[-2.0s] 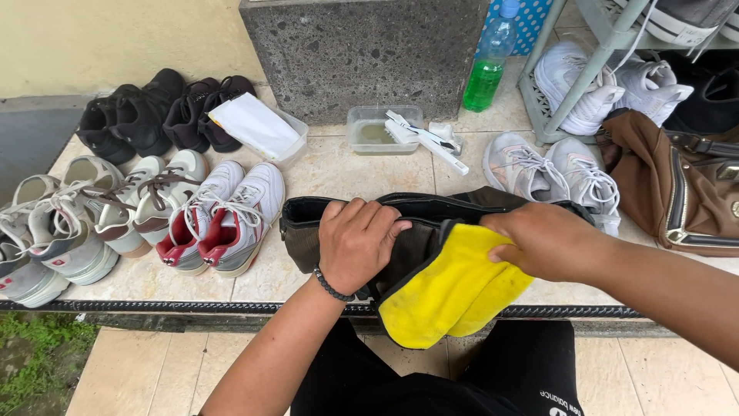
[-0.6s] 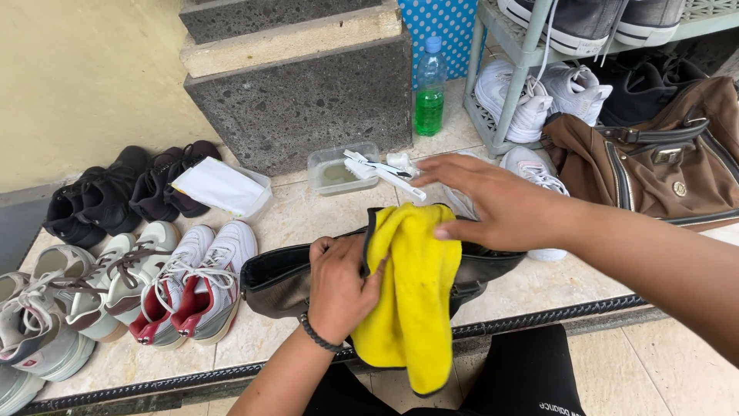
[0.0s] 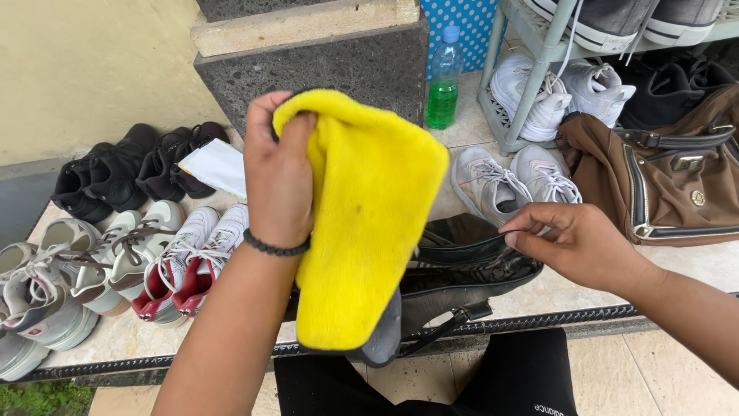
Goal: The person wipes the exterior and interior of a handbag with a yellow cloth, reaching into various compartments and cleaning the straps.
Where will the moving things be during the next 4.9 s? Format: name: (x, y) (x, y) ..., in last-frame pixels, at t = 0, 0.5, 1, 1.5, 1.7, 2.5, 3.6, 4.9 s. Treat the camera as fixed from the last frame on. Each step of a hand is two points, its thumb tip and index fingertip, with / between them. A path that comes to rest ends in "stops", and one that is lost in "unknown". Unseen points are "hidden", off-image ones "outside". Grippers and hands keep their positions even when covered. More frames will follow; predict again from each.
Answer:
yellow microfiber cloth: (360, 214) (451, 280) (445, 313) (447, 306) (442, 300) (414, 303) (426, 308) (425, 310)
dark leather handbag with plaid lining: (433, 283) (342, 316) (348, 293) (355, 303) (348, 305) (354, 293) (340, 297) (343, 296)
left hand: (308, 114)/(295, 101) (473, 198)/(468, 159) (498, 271)/(486, 218) (485, 253)/(486, 227) (461, 247)/(469, 230) (397, 244)/(421, 217) (491, 234)/(496, 233) (464, 253)/(485, 242)
right hand: (508, 238)/(501, 237) (511, 255)/(498, 229) (508, 240)/(502, 241) (521, 265)/(517, 254) (519, 263)/(506, 262) (502, 252)/(500, 244) (501, 269)/(492, 252) (504, 258)/(510, 247)

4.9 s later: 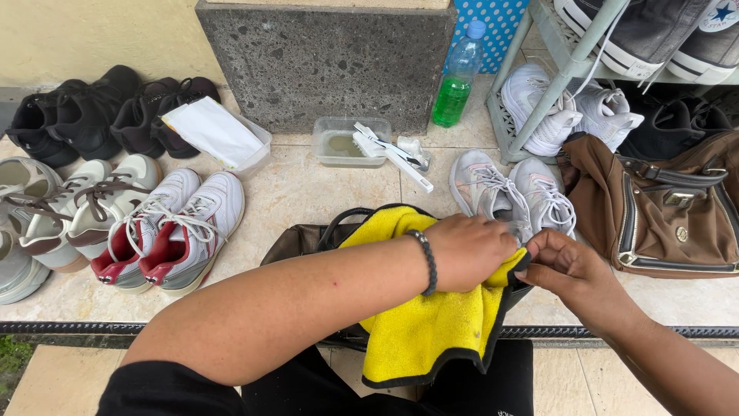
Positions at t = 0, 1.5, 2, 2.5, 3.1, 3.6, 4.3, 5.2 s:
yellow microfiber cloth: (430, 314) (431, 308) (429, 305) (434, 306) (432, 301) (419, 301) (420, 303) (451, 305)
dark leather handbag with plaid lining: (346, 289) (344, 292) (333, 306) (339, 305) (347, 300) (349, 303) stops
left hand: (479, 262)/(501, 254) (505, 255)/(523, 254) (465, 241)/(498, 240) (457, 256)/(500, 249) (500, 263)/(500, 251) (464, 258)/(493, 243) (521, 266)/(500, 241) (497, 254)/(498, 240)
right hand: (521, 273)/(529, 263) (520, 272)/(526, 266) (523, 271)/(526, 264) (523, 275)/(528, 264) (529, 269)/(531, 263) (523, 272)/(532, 260) (527, 257)/(526, 252) (537, 275)/(523, 247)

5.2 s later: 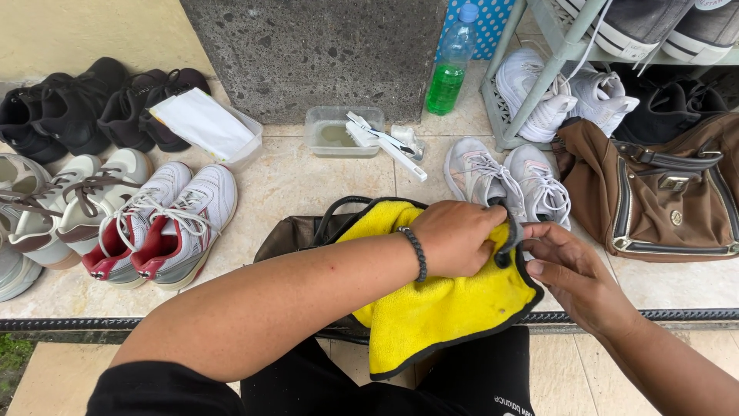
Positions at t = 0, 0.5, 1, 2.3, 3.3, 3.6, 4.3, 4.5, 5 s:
yellow microfiber cloth: (445, 298) (443, 294) (435, 302) (419, 298) (369, 294) (379, 307) (349, 283) (358, 304) (348, 293)
dark leather handbag with plaid lining: (346, 295) (342, 295) (342, 292) (361, 284) (426, 270) (436, 279) (413, 271) (427, 277) (419, 271)
left hand: (490, 245)/(491, 232) (470, 237)/(486, 231) (475, 248)/(494, 232) (422, 238)/(462, 234) (354, 216)/(375, 200) (435, 252)/(439, 215) (314, 209)/(331, 191) (429, 251)/(409, 216) (404, 243)/(373, 190)
right hand: (531, 266)/(516, 238) (539, 249)/(513, 231) (503, 264)/(508, 240) (509, 278)/(507, 254) (516, 271)/(515, 255) (512, 265)/(520, 254) (519, 267)/(525, 253) (521, 267)/(530, 255) (521, 259)/(531, 248)

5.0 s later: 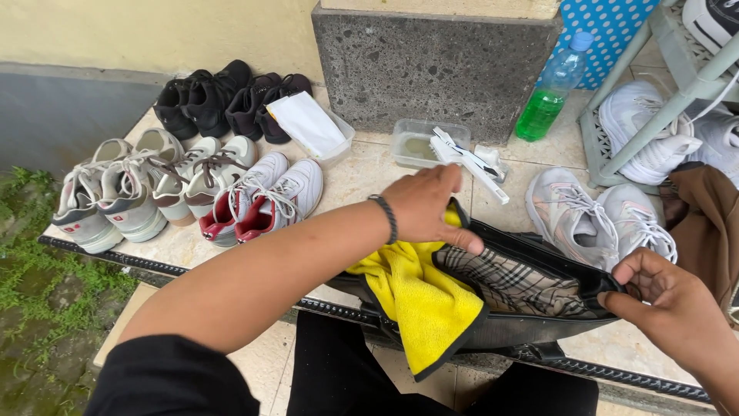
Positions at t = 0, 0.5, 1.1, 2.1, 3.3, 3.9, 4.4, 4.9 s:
yellow microfiber cloth: (418, 289) (426, 303) (400, 292) (390, 276) (406, 280) (401, 269) (403, 268) (414, 279)
dark leather handbag with plaid lining: (485, 287) (495, 289) (476, 280) (474, 278) (495, 281) (481, 286) (482, 295) (473, 313)
left hand: (483, 251)/(456, 198) (455, 227)/(478, 212) (408, 235)/(400, 220) (340, 222)/(346, 209) (471, 194)/(458, 185) (381, 220)/(374, 210) (340, 247)/(346, 224) (349, 226)/(347, 226)
right hand: (603, 296)/(617, 287) (569, 275)/(578, 247) (511, 242)/(511, 239) (519, 242)/(527, 241) (509, 228)/(507, 224) (459, 227)/(460, 201) (413, 224)/(410, 187) (371, 233)/(367, 213)

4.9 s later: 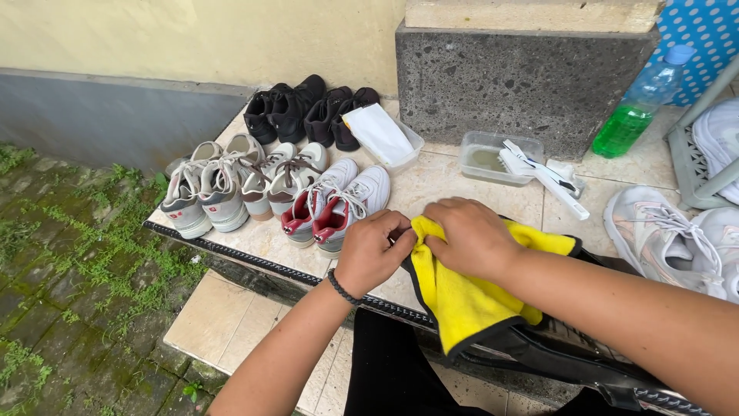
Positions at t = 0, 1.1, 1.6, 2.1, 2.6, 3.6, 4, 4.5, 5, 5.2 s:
yellow microfiber cloth: (473, 289) (595, 295) (483, 326) (577, 371) (608, 346) (646, 306) (555, 268) (444, 222) (461, 234) (469, 236)
dark leather handbag with plaid lining: (537, 329) (506, 290) (518, 293) (526, 308) (531, 303) (521, 274) (524, 272) (515, 292) (519, 305) (527, 309)
left hand: (411, 231)/(408, 231) (406, 232)/(395, 246) (398, 234)/(389, 250) (393, 225)/(382, 240) (426, 259)/(430, 276) (397, 200)/(398, 194) (393, 188)/(395, 187) (391, 197)/(399, 208) (407, 209)/(402, 216) (426, 210)/(413, 197)
right hand: (433, 239)/(428, 221) (565, 270)/(545, 260) (482, 361)/(482, 344) outside/(545, 393) (629, 381)/(611, 361) (632, 334)/(639, 322) unknown

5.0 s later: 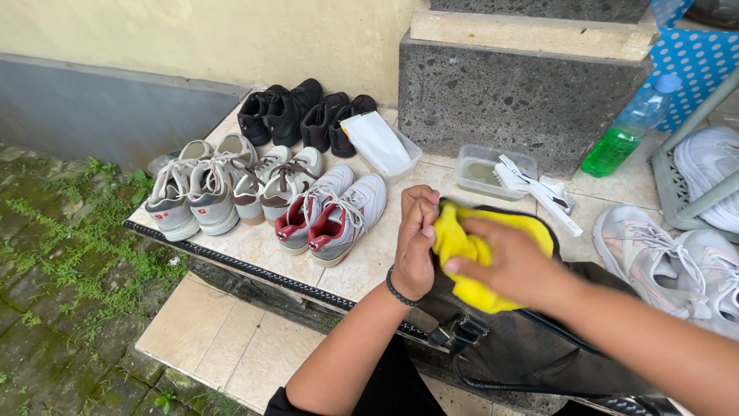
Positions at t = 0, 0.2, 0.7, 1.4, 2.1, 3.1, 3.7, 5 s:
yellow microfiber cloth: (479, 254) (485, 256) (508, 259) (552, 287) (553, 327) (659, 283) (525, 275) (722, 393)
dark leather handbag with plaid lining: (548, 333) (557, 337) (556, 329) (558, 327) (564, 348) (531, 314) (559, 322) (557, 307)
left hand: (431, 228)/(424, 234) (451, 229)/(437, 215) (451, 218)/(440, 223) (419, 221)/(416, 223) (422, 219)/(418, 228) (499, 273)/(480, 274) (465, 254)/(460, 265) (480, 257)/(466, 271)
right hand: (466, 247)/(467, 226) (460, 251)/(457, 241) (487, 236)/(482, 227) (521, 269)/(501, 274) (506, 319)/(498, 314) (635, 321)/(593, 288) (461, 324)/(450, 295) (732, 330)/(698, 322)

